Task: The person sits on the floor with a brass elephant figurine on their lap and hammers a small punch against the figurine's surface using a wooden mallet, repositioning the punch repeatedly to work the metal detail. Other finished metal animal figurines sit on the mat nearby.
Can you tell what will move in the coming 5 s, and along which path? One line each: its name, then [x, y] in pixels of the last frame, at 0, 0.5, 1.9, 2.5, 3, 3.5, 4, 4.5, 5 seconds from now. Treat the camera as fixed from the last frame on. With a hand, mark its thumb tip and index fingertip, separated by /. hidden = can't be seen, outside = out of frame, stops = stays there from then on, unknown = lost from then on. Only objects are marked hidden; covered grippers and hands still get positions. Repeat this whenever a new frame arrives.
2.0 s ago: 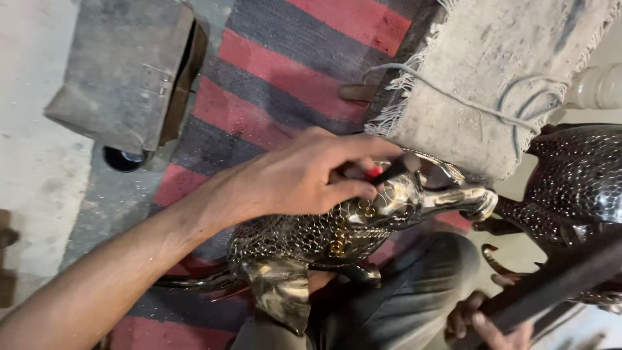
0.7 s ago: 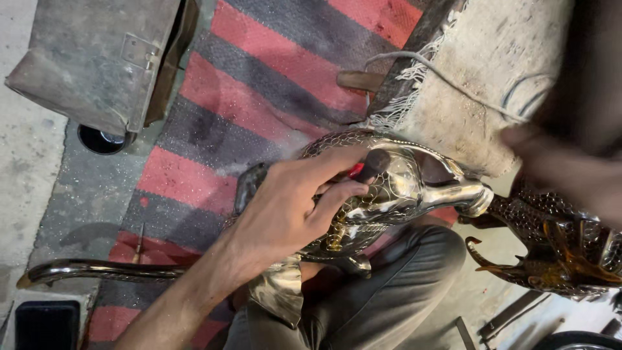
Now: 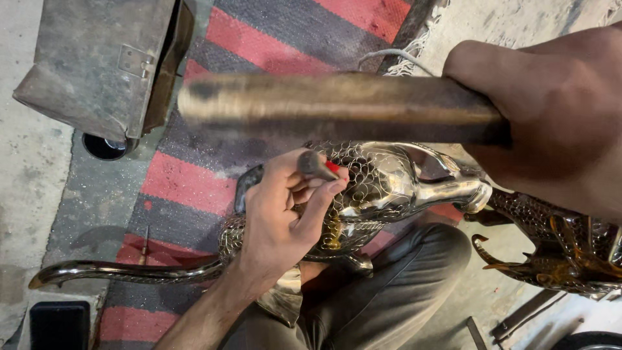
metal punch with red band: [318, 166] [325, 161] [366, 183] [422, 185] [447, 228] [436, 250] [419, 176] [368, 182] [383, 172]
wooden mallet stick: [345, 109] [284, 60] [349, 125] [451, 152] [513, 267] [456, 266] [519, 217] [513, 100] [456, 81]
left hand: [333, 185]/[317, 158] [332, 181]/[326, 155] [374, 190]/[366, 172] [406, 206]/[438, 174] [401, 212]/[470, 216] [394, 222]/[441, 237] [411, 201]/[431, 155] [384, 199]/[370, 175] [385, 198]/[377, 166]
right hand: [471, 135]/[463, 97] [459, 133]/[465, 98] [475, 151]/[478, 149] [496, 208]/[508, 178] [442, 239]/[451, 244] [437, 243]/[453, 254] [457, 242]/[471, 235] [494, 147]/[489, 155] [479, 141]/[478, 145]

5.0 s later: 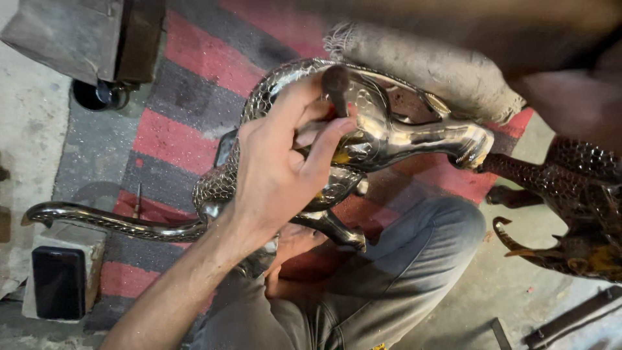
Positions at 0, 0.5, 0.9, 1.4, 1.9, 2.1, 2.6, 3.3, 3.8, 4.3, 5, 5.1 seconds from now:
metal punch with red band: [337, 91] [394, 108] [416, 153] [413, 186] [352, 90] [353, 107] [341, 111] [349, 128] [372, 144] [411, 176] [403, 213] [404, 215]
wooden mallet stick: [466, 24] [575, 108] [547, 193] [498, 219] [546, 188] [577, 145] [499, 49] [379, 79] [454, 118] [545, 222] [510, 270] [467, 232]
left hand: [341, 123]/[332, 85] [371, 134]/[397, 89] [363, 139]/[421, 137] [379, 161]/[414, 171] [350, 125]/[353, 72] [354, 132]/[348, 90] [343, 135]/[337, 112] [354, 148]/[355, 120] [366, 154]/[390, 120] [359, 150]/[423, 158] [369, 174]/[412, 182] [371, 174]/[416, 181]
right hand: [494, 95]/[494, 101] [515, 108]/[524, 97] [478, 182]/[493, 179] [435, 203]/[445, 207] [470, 188]/[491, 182] [513, 162]/[523, 153] [518, 109]/[520, 88] [523, 119]/[525, 84] [523, 167]/[532, 142] [467, 189]/[480, 201] [425, 210]/[434, 217] [409, 205]/[424, 209]

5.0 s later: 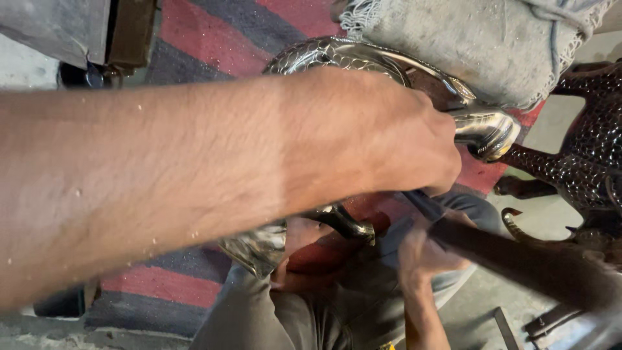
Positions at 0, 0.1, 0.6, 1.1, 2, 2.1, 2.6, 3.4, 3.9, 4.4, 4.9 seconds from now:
metal punch with red band: [424, 205] [424, 207] [397, 110] [402, 121] [410, 138] [391, 152] [422, 181] [409, 123] [402, 136] [401, 141] [400, 145]
wooden mallet stick: [525, 264] [479, 224] [566, 178] [452, 82] outside [464, 126] [550, 232] [539, 205] [598, 185] [426, 130] [620, 125]
left hand: [386, 162]/[433, 171] [389, 162]/[438, 169] [380, 135]/[396, 85] [358, 136]/[363, 118] [370, 150]/[417, 116] [371, 156]/[404, 143] [379, 148]/[433, 160] [387, 149]/[428, 110] [375, 147]/[416, 107] [347, 142]/[357, 115] [367, 153]/[412, 124]
right hand: [434, 202]/[444, 209] [418, 196]/[434, 201] [496, 185]/[515, 173] [544, 123]/[562, 113] [531, 164]/[559, 127] [514, 171]/[542, 157] [453, 192]/[463, 195] [451, 195]/[468, 189] [537, 177]/[556, 174] [525, 153]/[549, 112] [503, 158]/[543, 133]

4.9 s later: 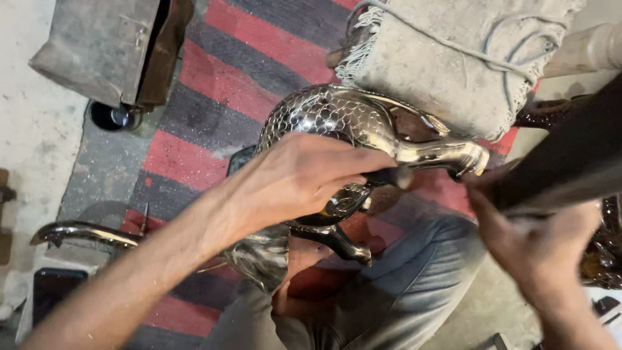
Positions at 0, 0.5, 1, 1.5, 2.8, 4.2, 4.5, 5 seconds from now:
metal punch with red band: [386, 177] [396, 201] [403, 172] [398, 187] [333, 162] [390, 197] [391, 208] [394, 201]
wooden mallet stick: [559, 160] [523, 236] [513, 220] [525, 232] [472, 112] [509, 243] [441, 233] [502, 239]
left hand: [360, 183]/[394, 160] [341, 179]/[396, 187] [367, 170]/[418, 159] [347, 164]/[407, 169] [330, 172]/[335, 147] [332, 174]/[400, 177] [337, 174]/[385, 186] [344, 174]/[384, 184]
right hand: [474, 187]/[502, 167] [440, 216]/[451, 217] [426, 223]/[435, 219] [471, 214]/[482, 218] [446, 161]/[469, 138] [434, 224]/[446, 224] [415, 237]/[425, 233] [419, 240]/[427, 239]

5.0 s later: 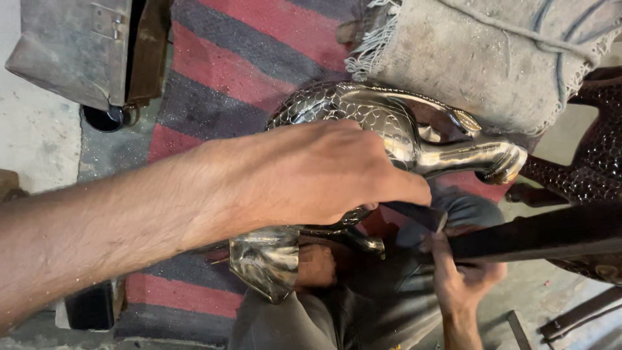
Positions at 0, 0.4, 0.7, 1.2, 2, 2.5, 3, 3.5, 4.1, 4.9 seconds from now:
metal punch with red band: [414, 214] [411, 221] [418, 207] [388, 182] [389, 185] [389, 187] [399, 208] [410, 209] [411, 214] [401, 188]
wooden mallet stick: [535, 236] [536, 272] [543, 210] [596, 135] [423, 152] [578, 179] [456, 212] [489, 209] [524, 256] [545, 224]
left hand: [357, 182]/[403, 193] [368, 175]/[434, 196] [356, 179]/[422, 185] [354, 193]/[386, 164] [343, 180]/[346, 157] [362, 198]/[400, 167] [341, 185]/[412, 189] [358, 191]/[421, 197] [357, 192]/[399, 202] [356, 183]/[408, 168]
right hand: [439, 233]/[449, 233] [458, 230]/[478, 229] [460, 215]/[471, 222] [483, 184]/[509, 169] [481, 194]/[512, 157] [487, 201]/[503, 206] [441, 211]/[462, 208] [419, 219]/[433, 217] [437, 224]/[454, 225] [487, 208]/[536, 205]

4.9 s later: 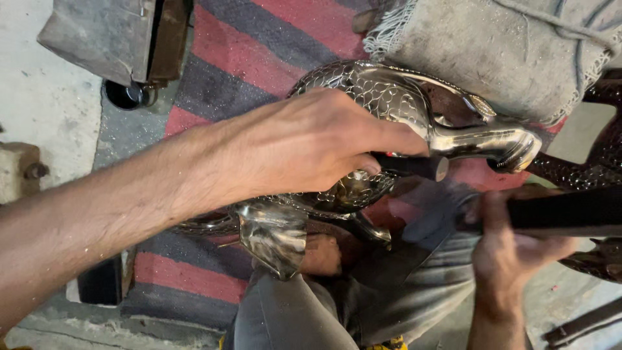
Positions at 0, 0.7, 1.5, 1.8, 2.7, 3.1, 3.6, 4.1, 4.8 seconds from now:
metal punch with red band: [412, 166] [409, 168] hidden hidden [393, 165] [403, 187] [426, 174] [418, 185] [414, 189]
wooden mallet stick: [554, 214] [553, 189] [371, 142] [428, 109] [586, 203] [554, 225] [540, 202] [544, 231] [512, 203]
left hand: [367, 161]/[420, 146] [366, 159]/[416, 149] [330, 166]/[328, 147] [338, 154]/[338, 117] [367, 173]/[403, 144] [360, 168]/[411, 172] [380, 165]/[434, 162] [374, 174]/[428, 175] [370, 151]/[429, 171]
right hand: [496, 197]/[546, 195] [469, 182]/[486, 187] [485, 166]/[522, 144] [494, 176]/[541, 150] [505, 183]/[518, 209] [457, 204]/[479, 215] [432, 209]/[447, 208] [449, 207]/[465, 209] [435, 206]/[454, 203]

